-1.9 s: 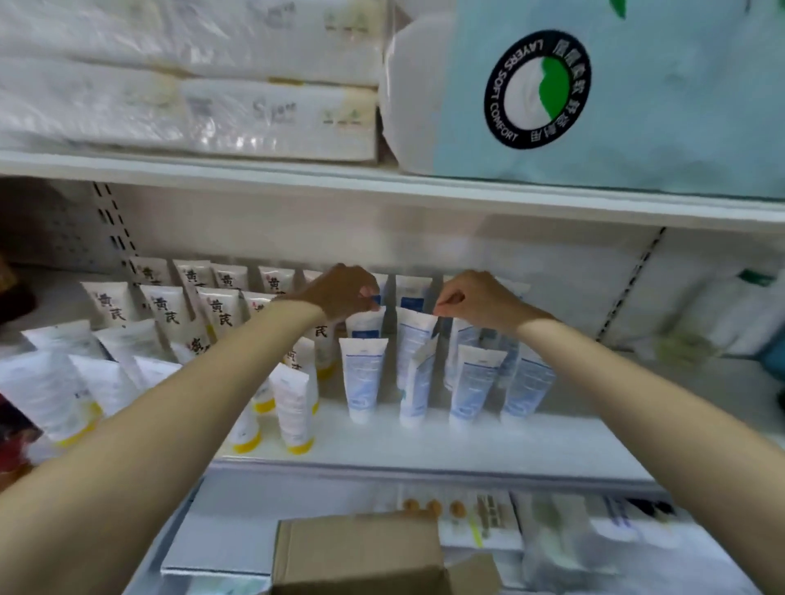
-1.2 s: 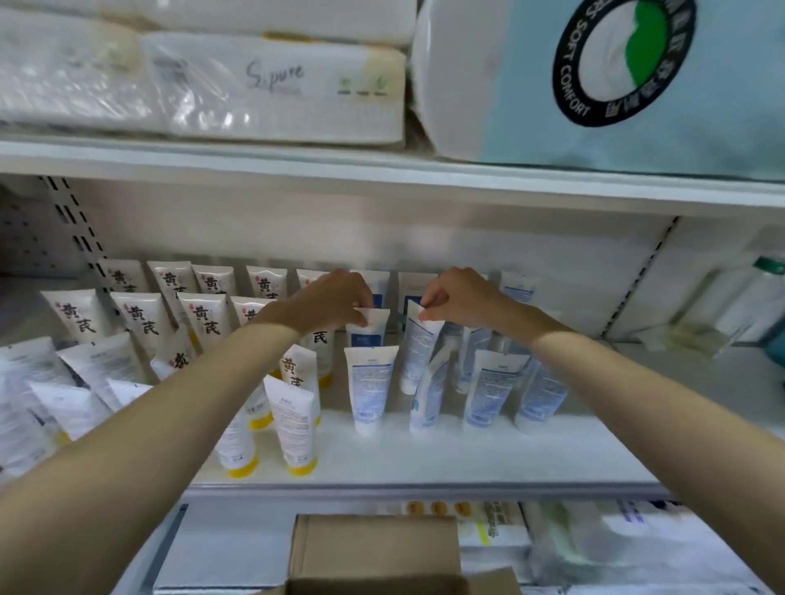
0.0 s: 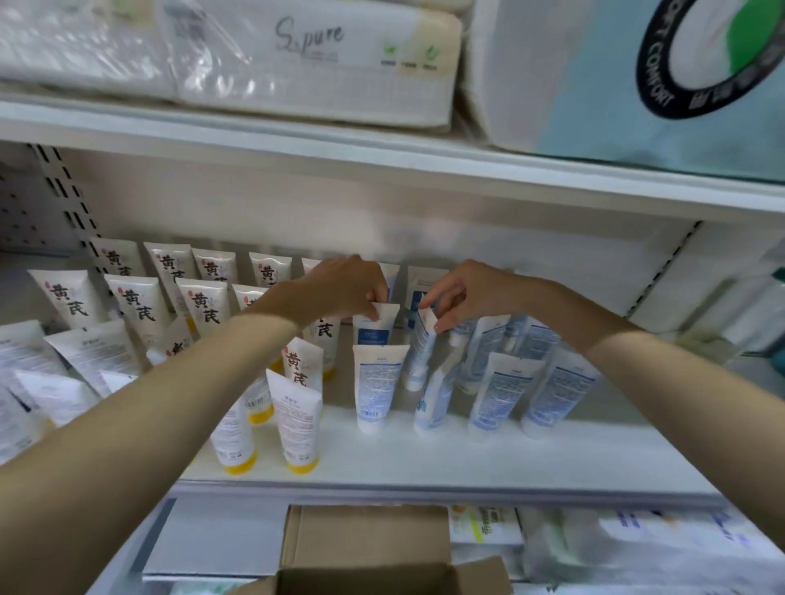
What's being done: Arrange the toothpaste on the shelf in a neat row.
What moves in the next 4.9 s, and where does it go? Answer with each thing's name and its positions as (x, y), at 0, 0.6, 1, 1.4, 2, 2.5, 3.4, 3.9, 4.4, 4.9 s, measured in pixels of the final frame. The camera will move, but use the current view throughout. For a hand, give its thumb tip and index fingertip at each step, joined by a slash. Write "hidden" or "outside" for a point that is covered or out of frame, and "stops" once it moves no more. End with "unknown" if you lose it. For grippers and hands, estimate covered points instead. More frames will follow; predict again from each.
left hand: (382, 311)/(385, 301) (386, 302)/(383, 298) (386, 302)/(383, 297) (388, 304)/(386, 301) (435, 303)/(430, 288) (441, 307)/(431, 307) (435, 313)/(424, 313) stops
right hand: (433, 330)/(416, 311) (429, 318)/(423, 309) (426, 318)/(427, 314) (425, 318)/(425, 314) (495, 259)/(492, 254) (469, 284)/(479, 282) (481, 282)/(470, 277) (491, 287)/(472, 273) (475, 280)/(475, 277) (476, 284)/(475, 283)

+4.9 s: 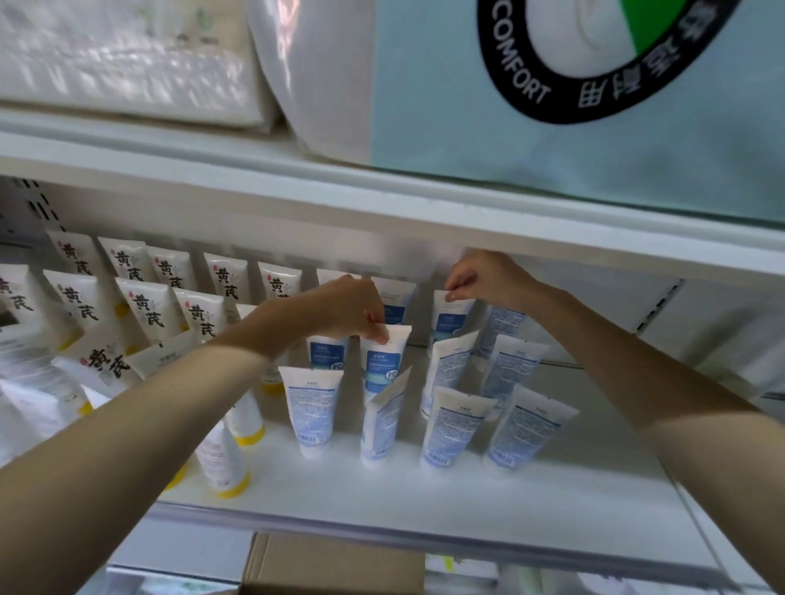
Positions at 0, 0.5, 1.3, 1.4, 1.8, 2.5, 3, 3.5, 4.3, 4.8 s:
left hand: (390, 331)/(380, 330) (390, 333)/(381, 331) (388, 339)/(381, 332) (387, 340)/(381, 330) (392, 337)/(385, 335) (391, 334)/(385, 330) (391, 336)/(381, 333) (392, 334)/(385, 328) (395, 335)/(386, 334) (466, 346)/(457, 333)
right hand: (447, 300)/(446, 299) (447, 296)/(448, 293) (445, 295)/(447, 291) (452, 284)/(453, 283) (455, 346)/(452, 336) (451, 332)/(454, 321) (462, 356)/(454, 332) (443, 342)/(462, 339) (453, 333)/(458, 330) (519, 349)/(526, 351)

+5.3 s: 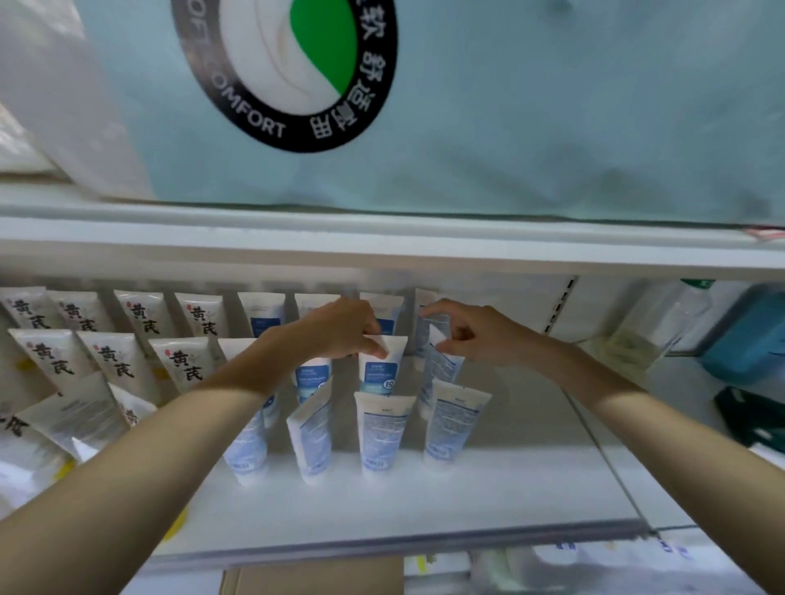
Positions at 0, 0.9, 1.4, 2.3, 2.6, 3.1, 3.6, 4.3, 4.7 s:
left hand: (387, 350)/(379, 345) (385, 351)/(376, 349) (386, 351)/(377, 349) (387, 297)/(378, 297) (387, 304)/(388, 283) (387, 310)/(383, 287) (384, 309)/(378, 290) (377, 298)/(377, 287) (378, 302)/(382, 295)
right hand: (435, 346)/(419, 317) (436, 355)/(432, 340) (436, 355)/(437, 343) (454, 294)/(454, 296) (434, 297)/(436, 297) (431, 302)/(416, 290) (431, 312)/(422, 299) (425, 313)/(428, 299) (429, 303)/(445, 307)

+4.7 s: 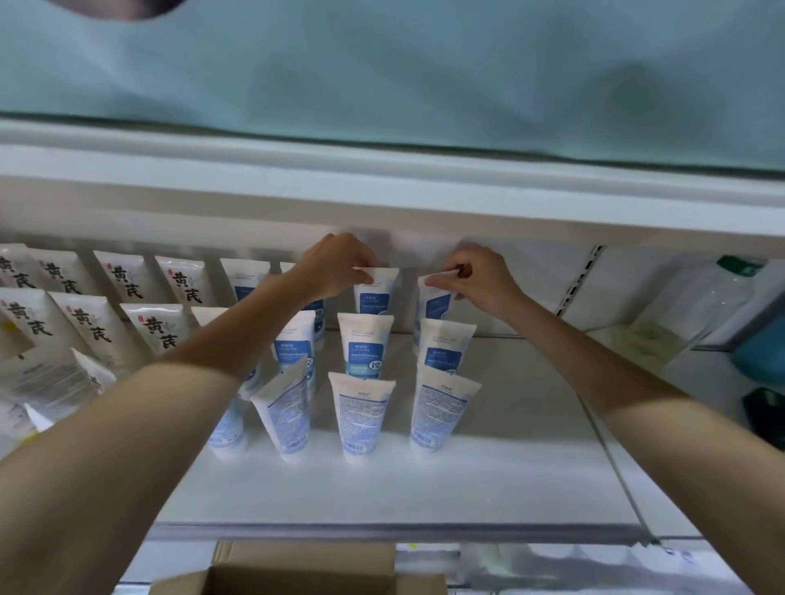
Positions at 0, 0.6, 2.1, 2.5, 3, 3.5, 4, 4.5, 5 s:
white tube with yellow cap: hidden hidden (26, 345) (26, 345) (26, 345) outside outside outside outside
left hand: (370, 276)/(376, 268) (369, 261)/(377, 247) outside outside outside outside outside outside outside
right hand: (426, 279)/(445, 284) (434, 282)/(452, 287) outside outside outside outside outside outside outside

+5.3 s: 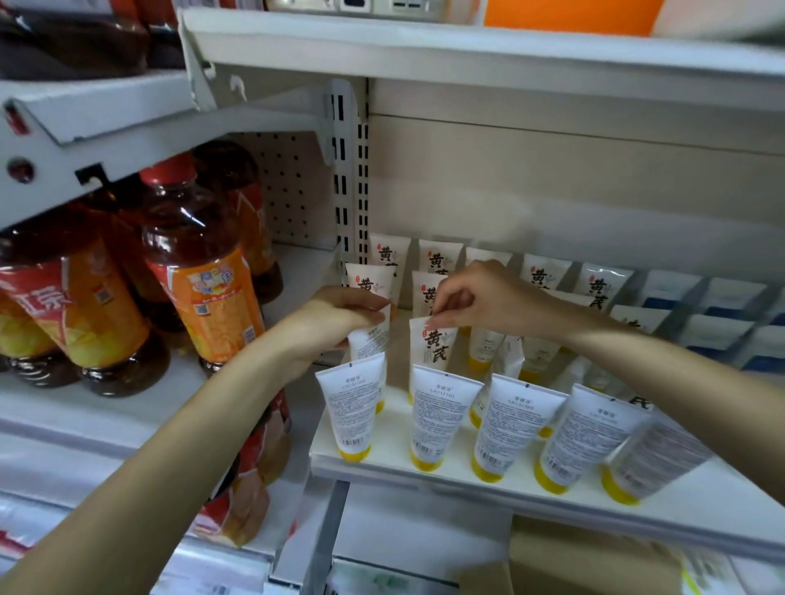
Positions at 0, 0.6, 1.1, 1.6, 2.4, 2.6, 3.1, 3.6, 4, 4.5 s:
white tube with yellow cap: (369, 339) (369, 338) (363, 341) (351, 343) (355, 338) (355, 338) (362, 339) (364, 336) (387, 340) (387, 340)
left hand: (386, 317)/(397, 301) (366, 321)/(379, 311) (341, 325)/(358, 324) (345, 332)/(363, 331) (346, 321)/(354, 306) (360, 321)/(360, 307) (359, 319)/(360, 309) (358, 313)/(361, 303) (378, 291)/(378, 271) (462, 327)/(460, 325)
right hand: (424, 327)/(429, 323) (427, 327)/(437, 326) (378, 309)/(374, 301) (354, 312)/(361, 313) (366, 320)/(346, 290) (369, 328)/(364, 315) (376, 316)/(371, 309) (377, 312)/(370, 306) (460, 281)/(448, 269) (494, 328)/(508, 315)

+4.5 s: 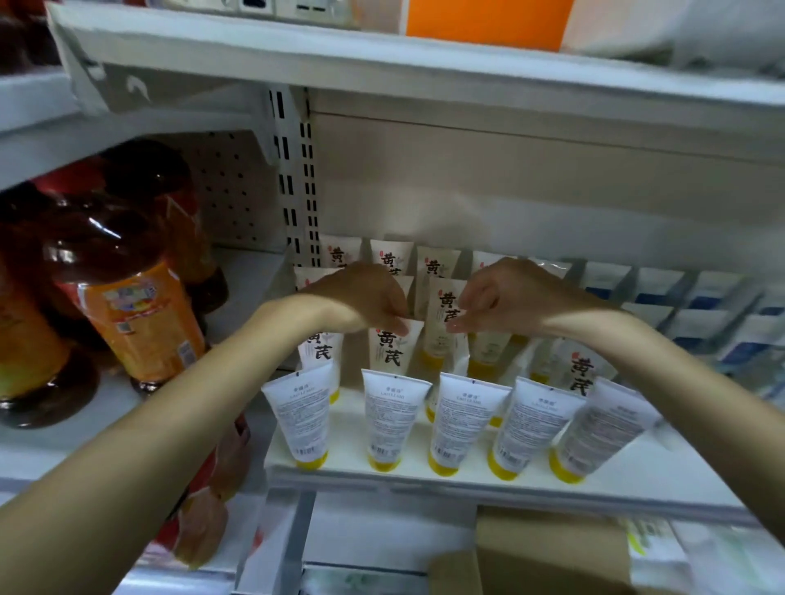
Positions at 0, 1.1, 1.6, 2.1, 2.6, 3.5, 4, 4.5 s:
white tube with yellow cap: (519, 366) (519, 366) (519, 366) (519, 366) (516, 362) (508, 352) (505, 358) (513, 356)
left hand: (412, 327)/(411, 325) (411, 327)/(396, 334) (426, 323)/(425, 319) (463, 332)/(456, 325) (469, 330)/(465, 330) (472, 333)/(454, 339) stops
right hand: (441, 326)/(455, 313) (455, 337)/(458, 333) (460, 331)/(467, 329) (533, 337)/(520, 322) (519, 343)/(521, 338) (516, 337)/(506, 318) (516, 342)/(514, 321) (508, 335)/(508, 328)

